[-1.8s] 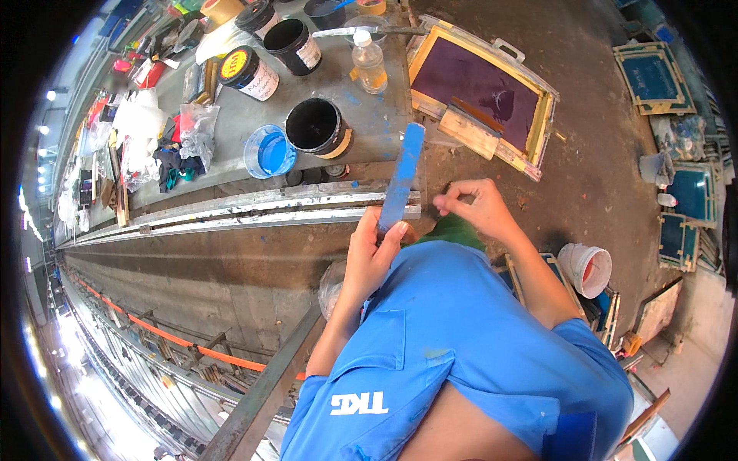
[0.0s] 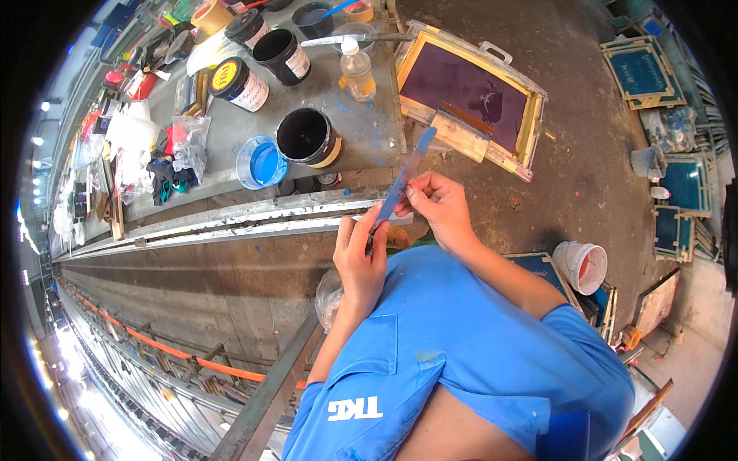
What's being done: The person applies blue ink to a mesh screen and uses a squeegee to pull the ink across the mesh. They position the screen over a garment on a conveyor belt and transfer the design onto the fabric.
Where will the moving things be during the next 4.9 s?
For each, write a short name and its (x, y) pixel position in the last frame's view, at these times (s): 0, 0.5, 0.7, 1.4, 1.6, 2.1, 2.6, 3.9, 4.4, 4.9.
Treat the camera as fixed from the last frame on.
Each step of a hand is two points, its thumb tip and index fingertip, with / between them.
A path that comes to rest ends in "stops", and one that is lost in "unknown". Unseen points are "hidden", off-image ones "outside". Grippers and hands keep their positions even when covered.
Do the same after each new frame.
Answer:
ink-stained metal spatula with dark handle: (394, 196) (382, 194) (379, 194) (393, 199) (389, 195) (381, 194) (394, 193) (356, 217) (380, 207) (445, 124)
left hand: (384, 227)/(377, 203) (382, 222)/(372, 201) (383, 222)/(372, 201) (385, 227)/(381, 208) (385, 225)/(376, 206) (381, 224)/(370, 205) (384, 225)/(379, 206) (344, 224)/(372, 231) (368, 232)/(381, 226) (285, 183)/(253, 191)
right hand: (408, 189)/(404, 190) (403, 185)/(399, 189) (400, 187)/(397, 182) (404, 193)/(408, 185) (405, 197)/(410, 189) (395, 190)/(400, 179) (401, 190)/(405, 180) (354, 202)/(349, 201) (438, 122)/(424, 130) (449, 176)/(445, 150)

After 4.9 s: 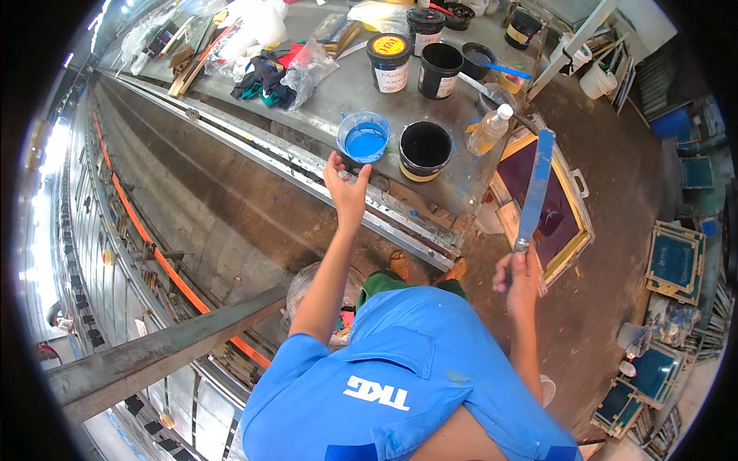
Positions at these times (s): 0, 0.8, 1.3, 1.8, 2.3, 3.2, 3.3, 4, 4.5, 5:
ink-stained metal spatula with dark handle: (530, 217) (432, 207) (422, 235) (444, 228) (458, 234) (455, 224) (459, 227) (476, 247) (503, 231) (492, 221)
clear plastic cup of blue ink: (363, 137) (356, 178) (382, 219) (403, 219) (409, 219) (426, 232) (412, 227) (429, 224) (445, 224) (465, 193)
left hand: (371, 168)/(337, 154) (370, 200)/(325, 168) (386, 248)/(356, 198) (400, 249)/(375, 196) (404, 248)/(385, 195) (418, 259)/(406, 207) (414, 259)/(403, 205) (419, 252)/(410, 200) (431, 251)/(428, 203) (425, 213)/(413, 181)
right hand: (510, 256)/(515, 234) (484, 240)/(481, 212) (460, 243)/(441, 231) (477, 234)/(469, 217) (488, 235)/(484, 219) (472, 245)/(478, 235) (463, 265)/(466, 256) (500, 247)/(503, 243) (519, 243)/(516, 238) (506, 241)/(506, 222)

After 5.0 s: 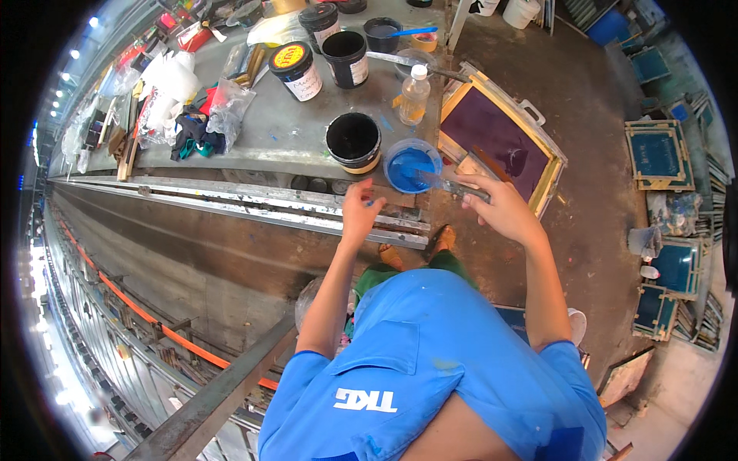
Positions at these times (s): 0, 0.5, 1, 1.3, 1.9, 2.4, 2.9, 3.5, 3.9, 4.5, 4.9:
ink-stained metal spatula with dark handle: (447, 184) (446, 192) (445, 185) (439, 187) (445, 180) (458, 158) (458, 163) (459, 165) (457, 164) (457, 171) (467, 170)
open black jar with tan label: (354, 142) (339, 120) stops
clear bottle of amber liquid with white cap: (414, 96) (414, 96) (414, 96) (412, 98) (413, 94) (381, 171) (383, 162) (389, 159) (376, 169) (406, 102) (404, 91)
left hand: (386, 199)/(364, 173) (363, 146)/(328, 129) (368, 154)/(344, 149) (415, 116)/(383, 95) (413, 111)/(394, 88) (366, 196)/(350, 171) (356, 184)/(352, 164) (355, 179)/(357, 161) (354, 194)/(347, 168) (395, 128)/(375, 99) (398, 101)/(377, 83)
right hand: (468, 199)/(463, 180) (462, 207)/(461, 193) (464, 202)/(463, 186) (459, 210)/(456, 191) (462, 200)/(460, 182) (474, 174)/(472, 161) (472, 179)/(470, 164) (473, 182)/(472, 168) (475, 183)/(473, 167) (465, 188)/(464, 171) (464, 178)/(464, 172)

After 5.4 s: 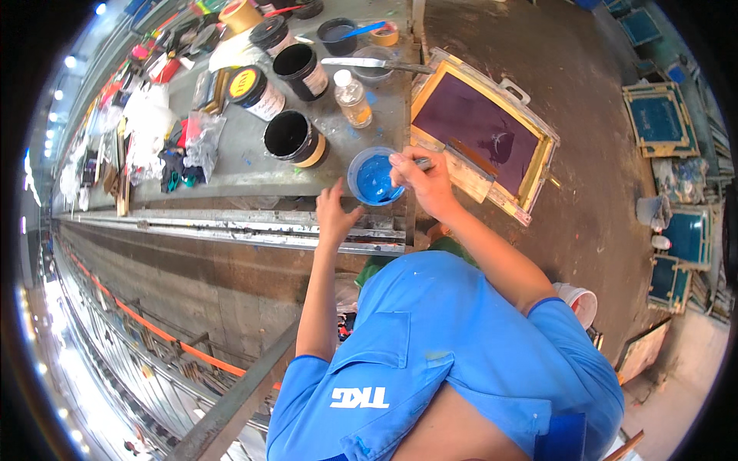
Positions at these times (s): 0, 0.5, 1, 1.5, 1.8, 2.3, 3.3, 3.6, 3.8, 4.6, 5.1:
ink-stained metal spatula with dark handle: (400, 179) (389, 168) (387, 166) (387, 168) (391, 171) (395, 180) (393, 157) (392, 152) (403, 162) (391, 169) (399, 164)
left hand: (359, 206)/(340, 175) (385, 204)/(357, 174) (380, 203)/(350, 170) (381, 204)/(351, 169) (382, 203)/(350, 169) (381, 204)/(350, 170) (398, 203)/(366, 169) (393, 199)/(359, 162) stops
right hand: (394, 154)/(401, 177) (396, 142)/(398, 164) (401, 130)/(401, 152) (399, 140)/(404, 166) (407, 139)/(413, 163) (412, 140)/(418, 165) (419, 136)/(416, 152) (415, 109)/(420, 128) (407, 121)/(416, 138) (398, 129)/(415, 145) (406, 123)/(421, 140)

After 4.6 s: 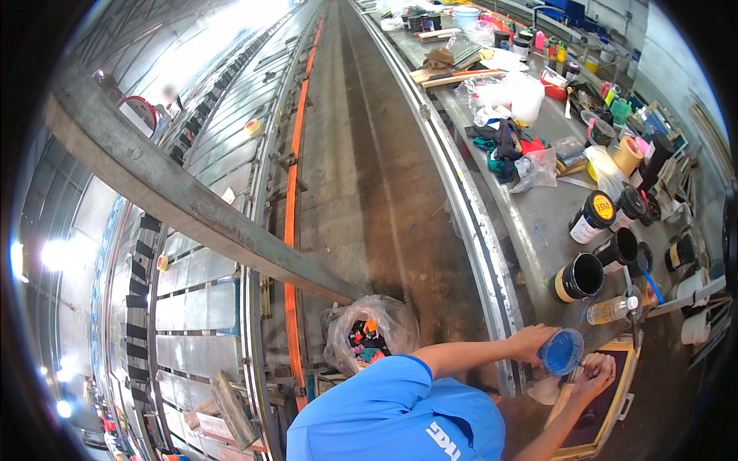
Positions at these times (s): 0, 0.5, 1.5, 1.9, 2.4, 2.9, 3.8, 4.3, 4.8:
right hand: (610, 357)/(600, 373) (611, 359)/(601, 374) (618, 360)/(609, 373) (619, 361)/(609, 377) (613, 364)/(611, 360) (608, 360)/(596, 374) stops

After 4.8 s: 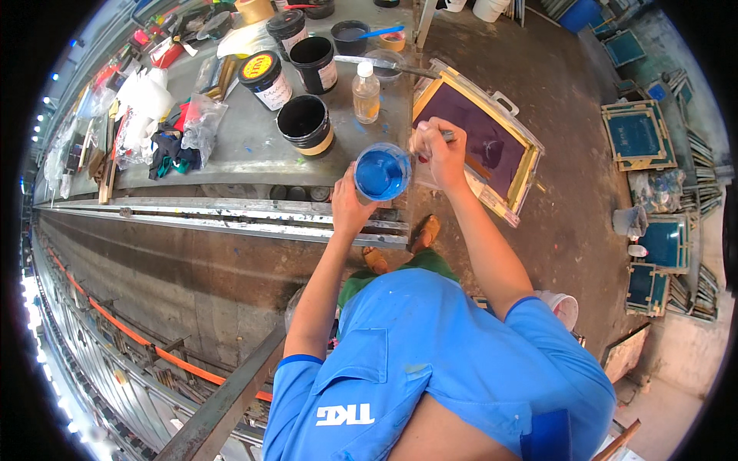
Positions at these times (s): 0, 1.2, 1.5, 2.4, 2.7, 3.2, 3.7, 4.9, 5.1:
ink-stained metal spatula with dark handle: (413, 154) (407, 172) (403, 170) (395, 161) (393, 153) (410, 164) (407, 170) (409, 176) (419, 170)
clear bottle of amber liquid with white cap: (366, 93) (366, 93) (366, 93) (366, 93) (366, 93) (366, 93) (366, 93) (364, 92) (347, 134)
left hand: (380, 199)/(353, 163) (381, 199)/(354, 166) (381, 200)/(353, 166) (380, 198)/(357, 175) (379, 199)/(355, 173) (377, 200)/(354, 172) (377, 199)/(353, 171) (373, 104)/(355, 88) (357, 148)/(343, 124)
right hand: (416, 128)/(418, 148) (409, 133)/(415, 155) (406, 131)/(413, 154) (405, 141)/(404, 159) (396, 137)/(394, 155) (403, 130)/(403, 147) (412, 131)/(413, 154) (415, 172)/(408, 184) (430, 160)/(418, 174)

